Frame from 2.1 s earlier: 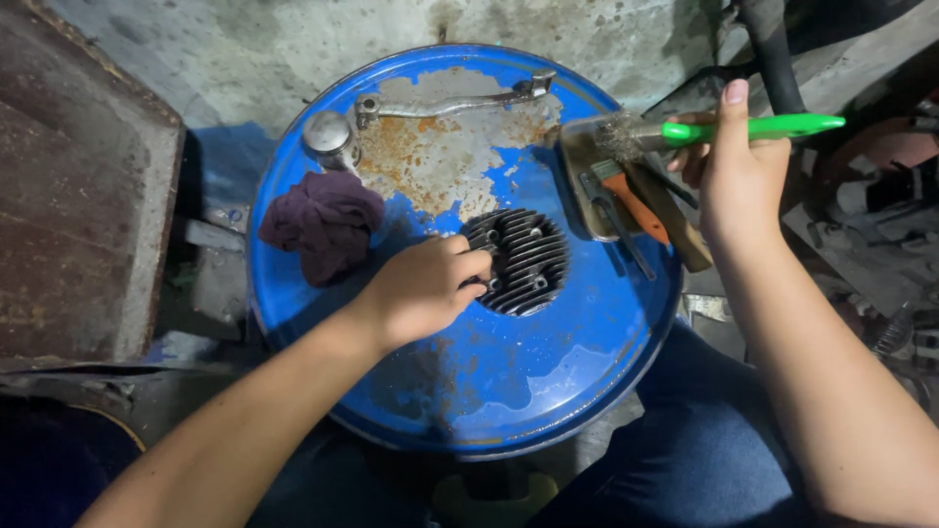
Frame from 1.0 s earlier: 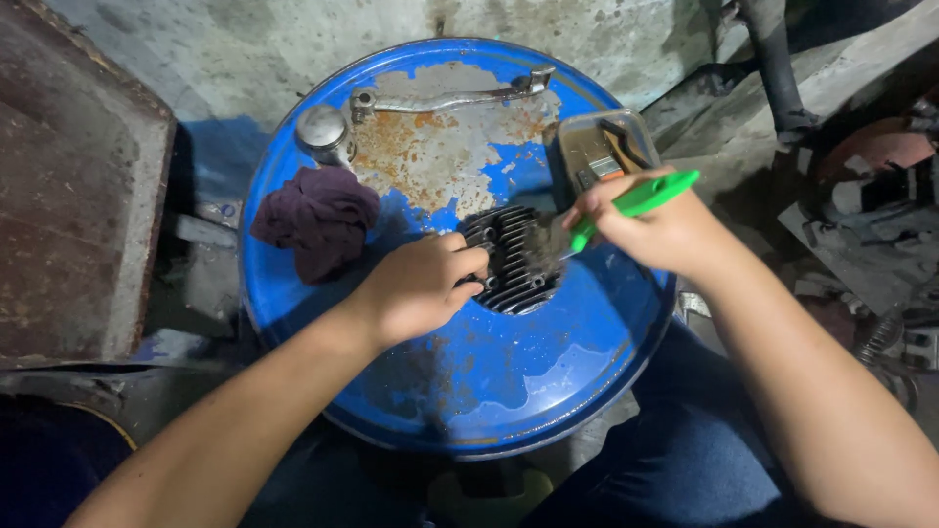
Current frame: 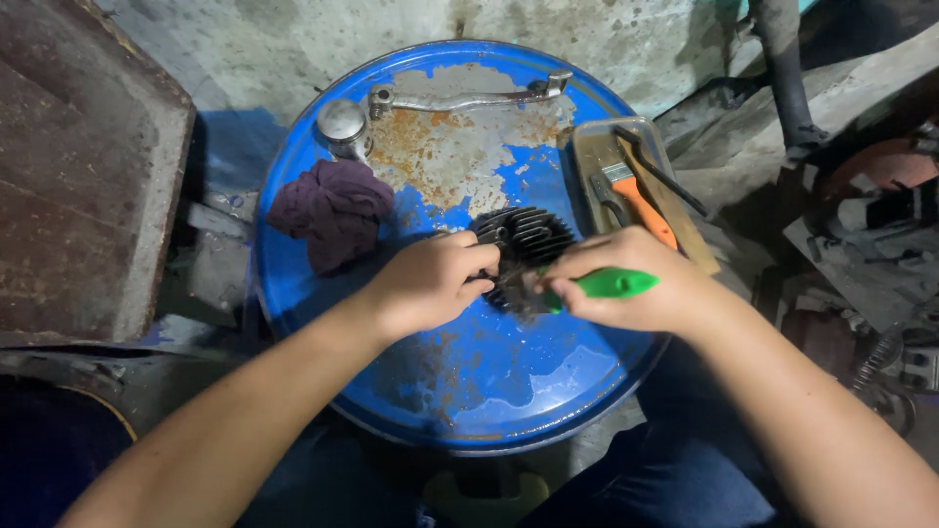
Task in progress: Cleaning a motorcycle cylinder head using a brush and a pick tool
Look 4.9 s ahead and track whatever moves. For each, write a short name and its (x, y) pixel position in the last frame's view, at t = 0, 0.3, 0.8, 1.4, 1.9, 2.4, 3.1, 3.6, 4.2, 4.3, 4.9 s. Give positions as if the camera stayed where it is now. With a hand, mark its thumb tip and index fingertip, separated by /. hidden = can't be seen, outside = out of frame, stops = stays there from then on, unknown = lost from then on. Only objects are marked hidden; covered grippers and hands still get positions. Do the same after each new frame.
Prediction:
green-handled paintbrush: (575, 289) (621, 262) (606, 276) (608, 279) (614, 295) (590, 332) (626, 316) (620, 294) (612, 280) (621, 274) (627, 245)
right hand: (551, 289)/(547, 293) (594, 261)/(596, 267) (581, 276)/(574, 282) (591, 296)/(569, 284) (597, 316)/(573, 272) (581, 346)/(545, 320) (606, 329)/(569, 290) (602, 313)/(577, 279) (592, 299)/(584, 274) (599, 289)/(594, 265) (612, 242)/(612, 237)

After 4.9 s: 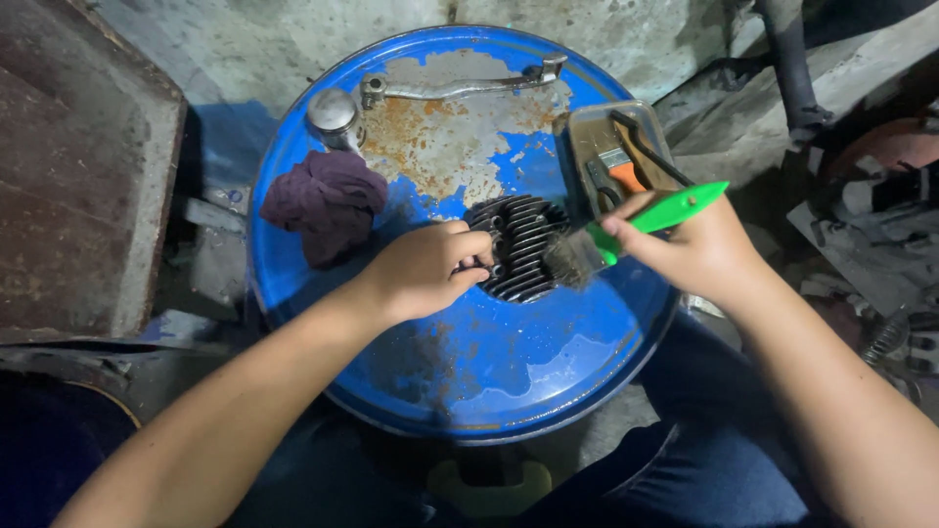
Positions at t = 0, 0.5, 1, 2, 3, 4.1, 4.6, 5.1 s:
green-handled paintbrush: (625, 232) (606, 234) (585, 243) (650, 193) (594, 245) (569, 281) (602, 246) (614, 235)
right hand: (610, 229)/(609, 224) (588, 238)/(580, 225) (568, 247)/(562, 234) (642, 175)/(634, 182) (571, 256)/(567, 238) (546, 306)/(529, 280) (574, 263)/(566, 233) (594, 250)/(583, 231)

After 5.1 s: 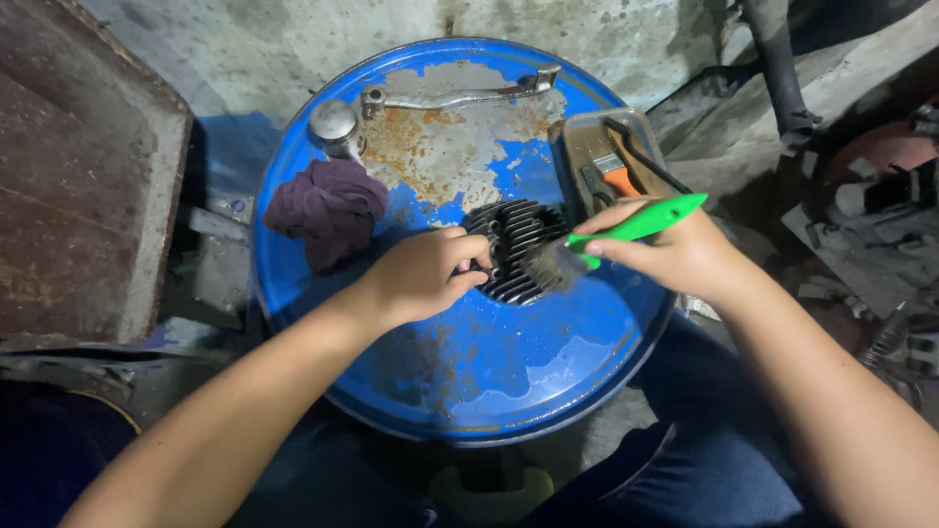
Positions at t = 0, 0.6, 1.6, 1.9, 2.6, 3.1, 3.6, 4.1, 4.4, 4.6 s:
green-handled paintbrush: (607, 238) (612, 227) (625, 193) (623, 203) (623, 236) (614, 237) (595, 265) (605, 255) (616, 229) (628, 221)
right hand: (589, 252)/(578, 235) (591, 235)/(587, 225) (615, 182)/(611, 178) (606, 205)/(601, 194) (598, 242)/(591, 229) (590, 250)/(582, 229) (566, 283)/(559, 263) (574, 267)/(563, 247) (594, 241)/(583, 220) (610, 226)/(600, 211)

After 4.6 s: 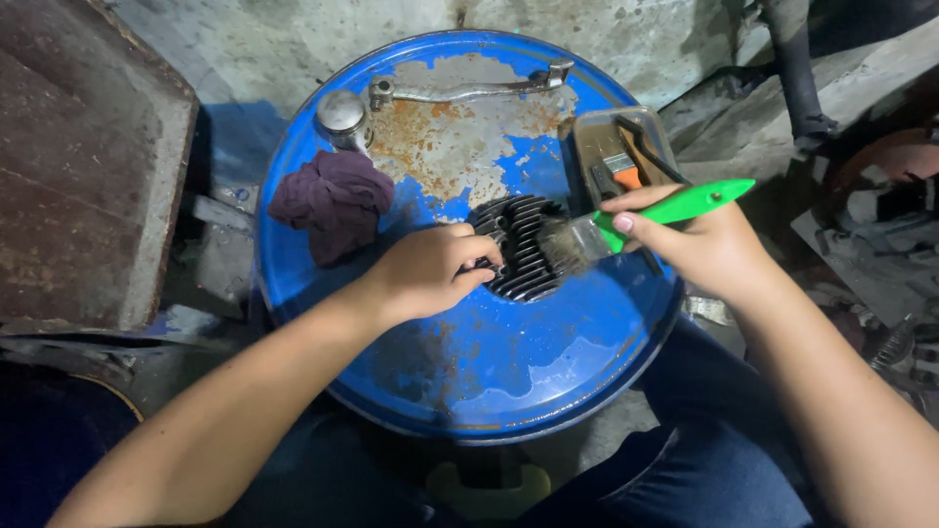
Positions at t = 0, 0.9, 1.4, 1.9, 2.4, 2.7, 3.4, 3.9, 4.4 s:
green-handled paintbrush: (637, 221) (585, 253) (582, 272) (615, 236) (588, 266) (630, 192) (627, 172) (616, 176) (602, 199)
right hand: (619, 226)/(609, 211) (561, 259)/(553, 242) (557, 285)/(540, 264) (590, 247)/(582, 240) (569, 276)/(558, 266) (614, 185)/(610, 168) (606, 167)/(615, 156) (612, 164)/(612, 165) (594, 185)/(590, 182)

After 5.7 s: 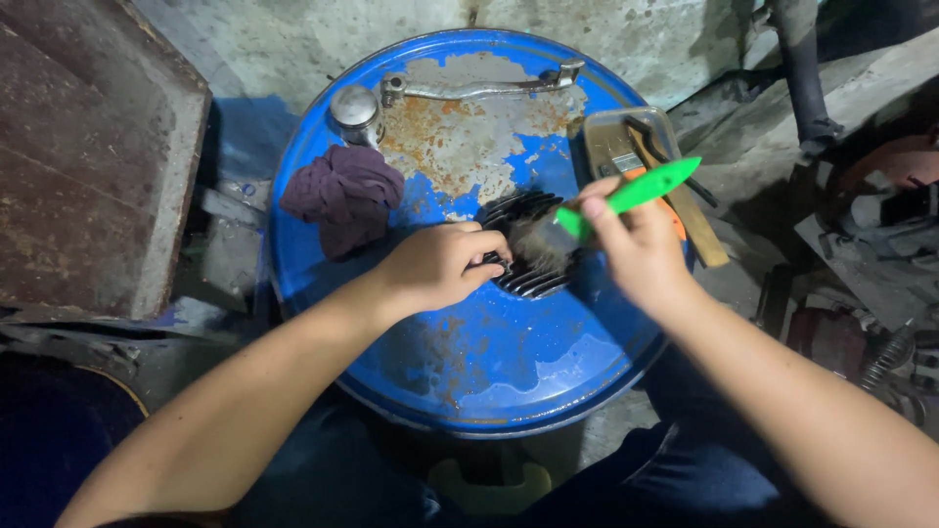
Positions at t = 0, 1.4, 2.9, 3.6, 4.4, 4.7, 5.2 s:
green-handled paintbrush: (602, 210) (613, 219) (653, 179) (635, 199) (601, 216) (637, 196) (624, 216)
right hand: (587, 205)/(579, 198) (597, 209)/(593, 209) (644, 172)/(635, 171) (611, 177)/(587, 182) (571, 207)/(567, 197) (617, 195)/(621, 186) (599, 220)/(599, 204)

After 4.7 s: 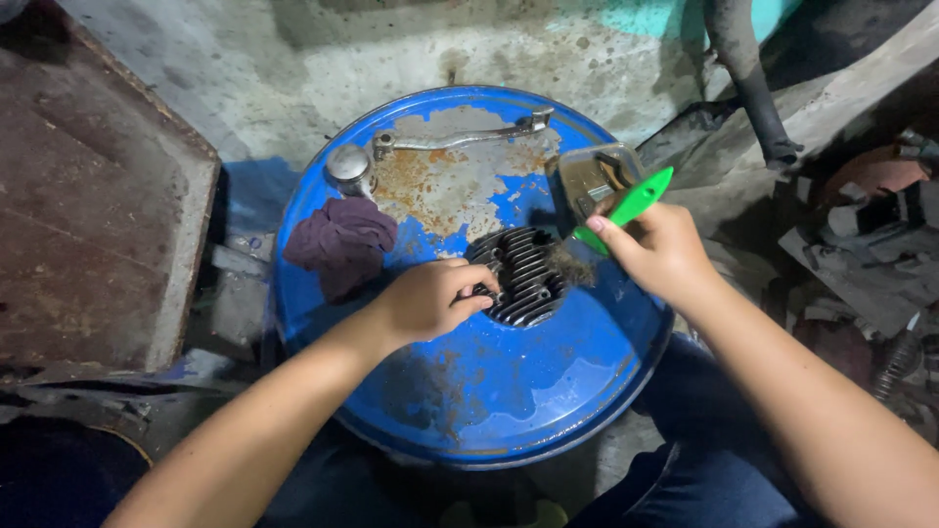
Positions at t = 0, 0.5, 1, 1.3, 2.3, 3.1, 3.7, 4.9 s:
green-handled paintbrush: (607, 223) (594, 242) (591, 252) (680, 176) (619, 207) stops
slim dark pick-like brush: (615, 250) (615, 250) (615, 250) (615, 250) (617, 249) (651, 218) (578, 282) (577, 283)
right hand: (593, 223)/(596, 214) (577, 247)/(575, 232) (574, 261)/(577, 250) (669, 168)/(665, 165) (618, 270)/(655, 263) (677, 205)/(689, 210) (595, 269)/(593, 260) (594, 287)/(600, 274)

